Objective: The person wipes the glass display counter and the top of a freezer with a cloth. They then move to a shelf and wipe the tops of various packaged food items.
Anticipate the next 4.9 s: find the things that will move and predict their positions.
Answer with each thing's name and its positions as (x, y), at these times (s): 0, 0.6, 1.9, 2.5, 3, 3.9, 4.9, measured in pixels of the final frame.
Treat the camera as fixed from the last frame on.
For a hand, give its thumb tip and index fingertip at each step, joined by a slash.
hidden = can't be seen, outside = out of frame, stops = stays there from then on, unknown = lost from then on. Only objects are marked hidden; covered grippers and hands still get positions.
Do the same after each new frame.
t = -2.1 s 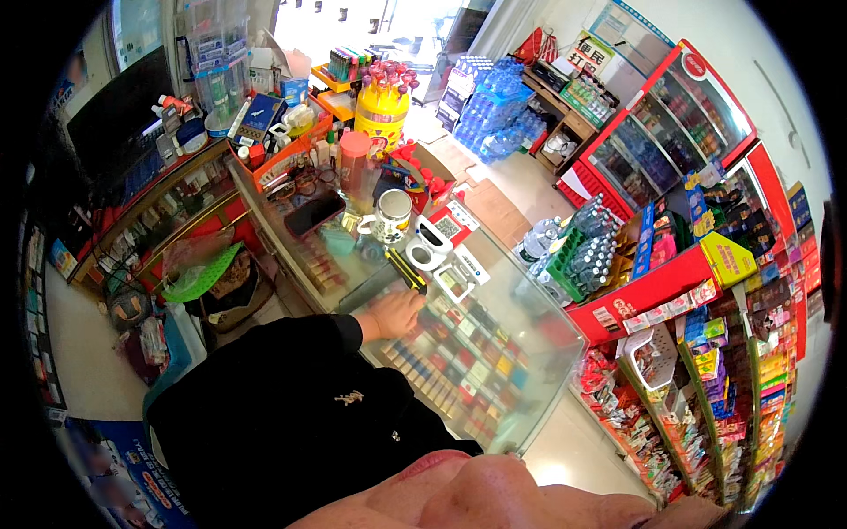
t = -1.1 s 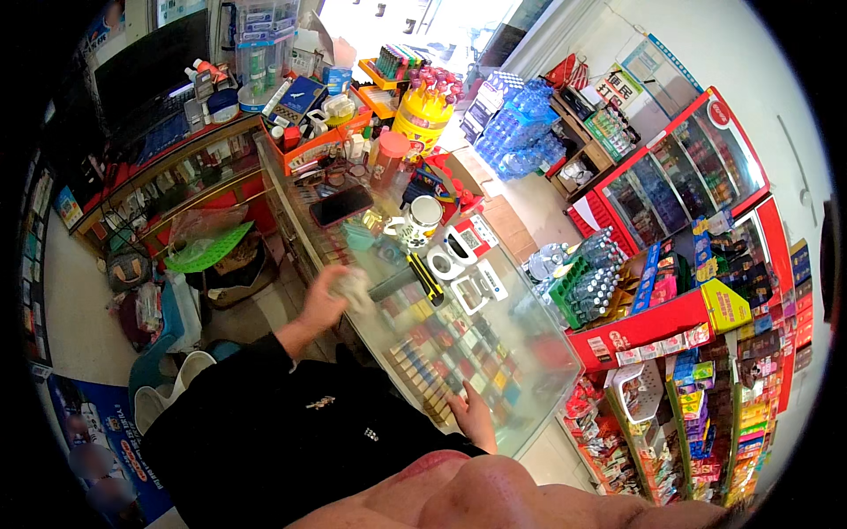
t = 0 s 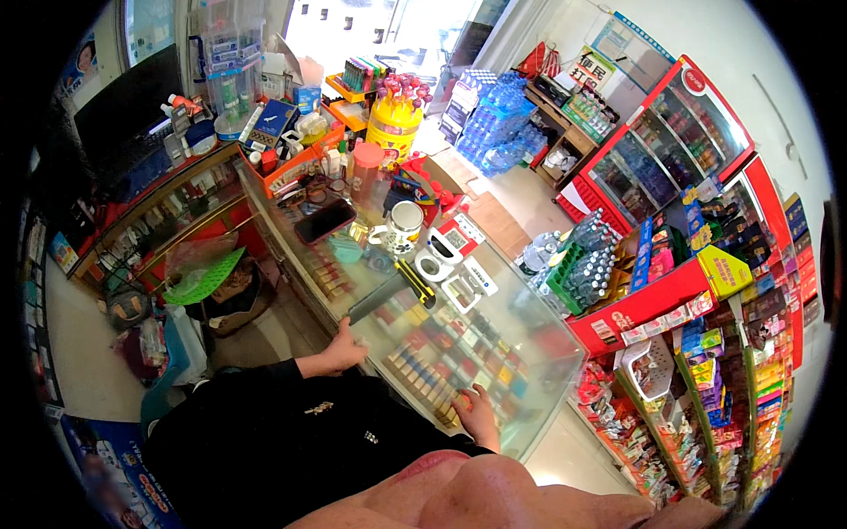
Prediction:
beige cleaning cloth: (306, 285) (355, 317) hidden hidden (424, 350) hidden hidden
left hand: (363, 348)/(345, 316) (354, 303)/(347, 274) unknown
right hand: (453, 401)/(463, 391) (458, 399)/(464, 390) (477, 391)/(481, 398) stops

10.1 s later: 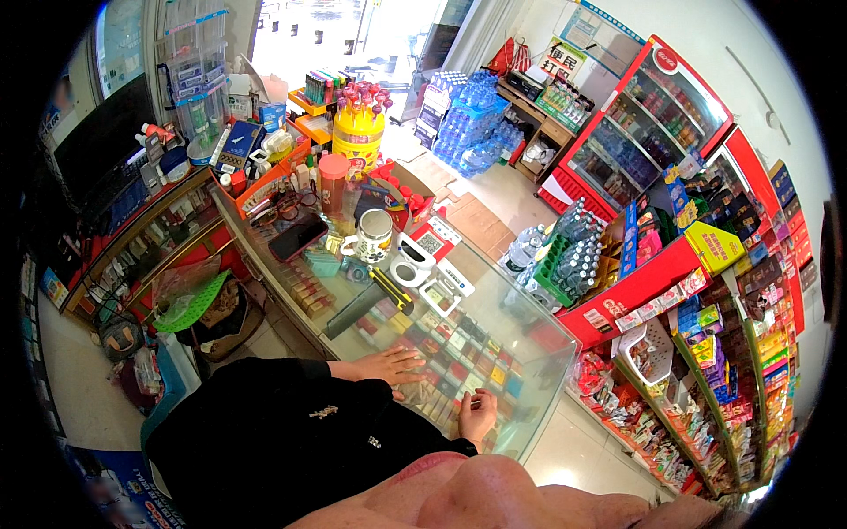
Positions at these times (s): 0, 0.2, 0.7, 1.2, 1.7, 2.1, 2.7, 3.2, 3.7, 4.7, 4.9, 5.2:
beige cleaning cloth: (408, 358) (407, 359) (406, 357) (357, 318) (374, 332) (410, 258) (429, 258) (454, 271) (474, 290) (439, 412) (486, 449) (521, 446)
left hand: (402, 400)/(425, 376) (401, 400)/(424, 376) (402, 398)/(422, 376) (347, 324)/(346, 298) (367, 342)/(367, 326) (399, 270)/(398, 255) (420, 273)/(428, 248) (465, 290)/(450, 255) (468, 303)/(473, 281) (408, 427)/(443, 426) (462, 464)/(488, 465) (514, 452)/(531, 449)
right hand: (468, 394)/(471, 400) (467, 394)/(471, 400) (468, 394)/(472, 398) (468, 396)/(472, 400) (468, 396)/(471, 400) (468, 395)/(472, 401) (466, 396)/(470, 402) (467, 396)/(470, 401) (466, 395)/(470, 401) (485, 424)/(483, 430) (484, 459)/(481, 465) (463, 497)/(460, 503)

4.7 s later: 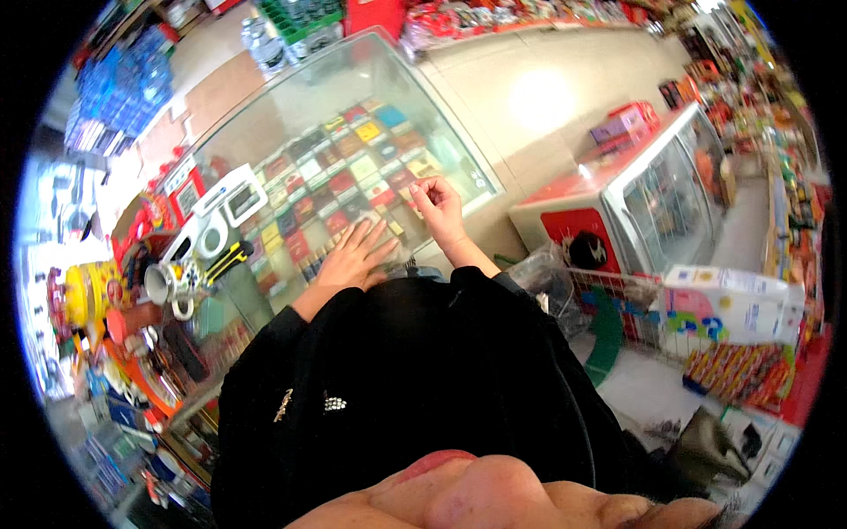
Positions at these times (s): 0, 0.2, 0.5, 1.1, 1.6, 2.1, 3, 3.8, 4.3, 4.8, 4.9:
beige cleaning cloth: (377, 235) (446, 195) (463, 150) (399, 94) (604, 217) (613, 208) (637, 251) (632, 179) (643, 207) (669, 205) (664, 185)
left hand: (385, 276)/(396, 238) (451, 230)/(466, 202) (466, 162)/(473, 140) (392, 107)/(387, 96) (607, 210)/(605, 213) (598, 172)/(607, 167) (579, 125)/(581, 125) (607, 101)/(608, 104) (618, 114)/(620, 118) (663, 172)/(674, 170) (667, 178)/(677, 175)
right hand: (412, 190)/(418, 193) (456, 208)/(461, 214) (493, 243)/(499, 249) (571, 215)/(565, 220) (605, 228)/(603, 227) (602, 202)/(613, 205) (629, 244)/(633, 251) (622, 161)/(629, 166) (636, 191)/(645, 203) (658, 187)/(668, 197) (654, 172)/(663, 177)

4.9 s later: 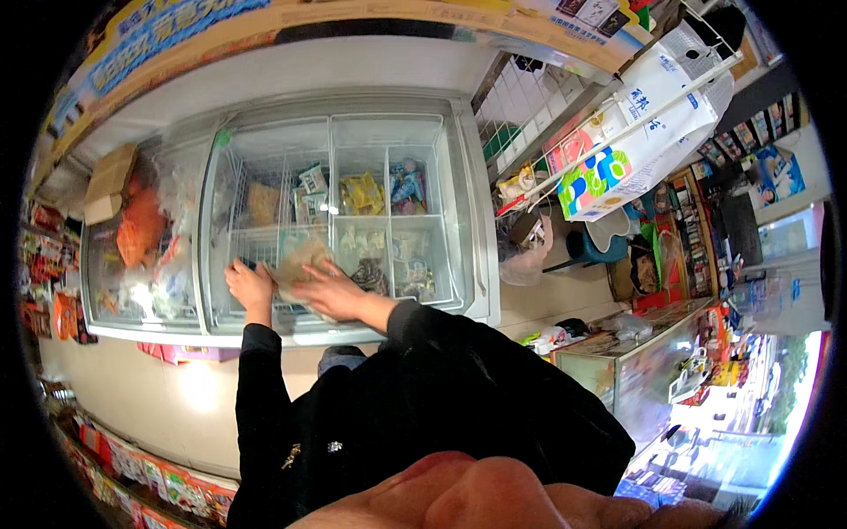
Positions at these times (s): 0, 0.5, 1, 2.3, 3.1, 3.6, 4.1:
beige cleaning cloth: (302, 268) (432, 123) hidden (435, 265) (403, 115) (218, 179) (231, 235)
left hand: (260, 267)/(235, 258) (296, 262)/(244, 239) (293, 274)/(244, 246) (295, 259)/(246, 232) (202, 336)/(204, 356) stops
right hand: (313, 298)/(296, 281) (436, 128)/(433, 120) (452, 117)/(458, 111) (426, 290)/(423, 273) (387, 111)/(405, 96) (199, 208)/(195, 187) (234, 268)/(221, 244)

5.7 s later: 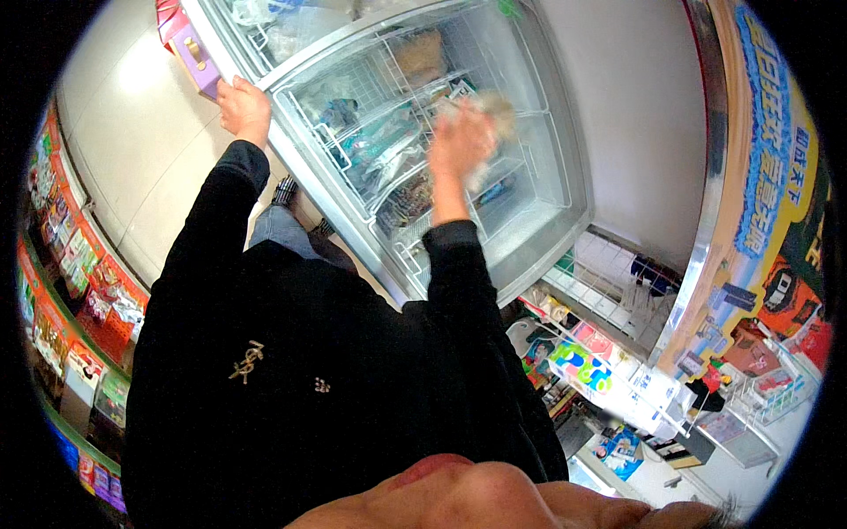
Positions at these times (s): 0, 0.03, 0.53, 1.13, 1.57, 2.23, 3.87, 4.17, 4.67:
beige cleaning cloth: (483, 126) (466, 110) (463, 187) (579, 154) (464, 20) (523, 245) (398, 277) (356, 212) (315, 161)
left hand: (236, 77)/(222, 83) (236, 77)/(222, 83) (229, 80)/(217, 87) (228, 85)/(215, 88) (221, 89)/(211, 92) (226, 72)/(222, 83) (225, 68)/(226, 75) (225, 74)/(219, 82) (215, 117)/(208, 110)
right hand: (441, 123)/(464, 105) (418, 112)/(440, 89) (442, 207)/(466, 186) (571, 146)/(578, 144) (425, 15)/outside (503, 248)/(526, 244) (381, 293)/(395, 283) (332, 237)/(329, 210) (308, 204)/(291, 180)

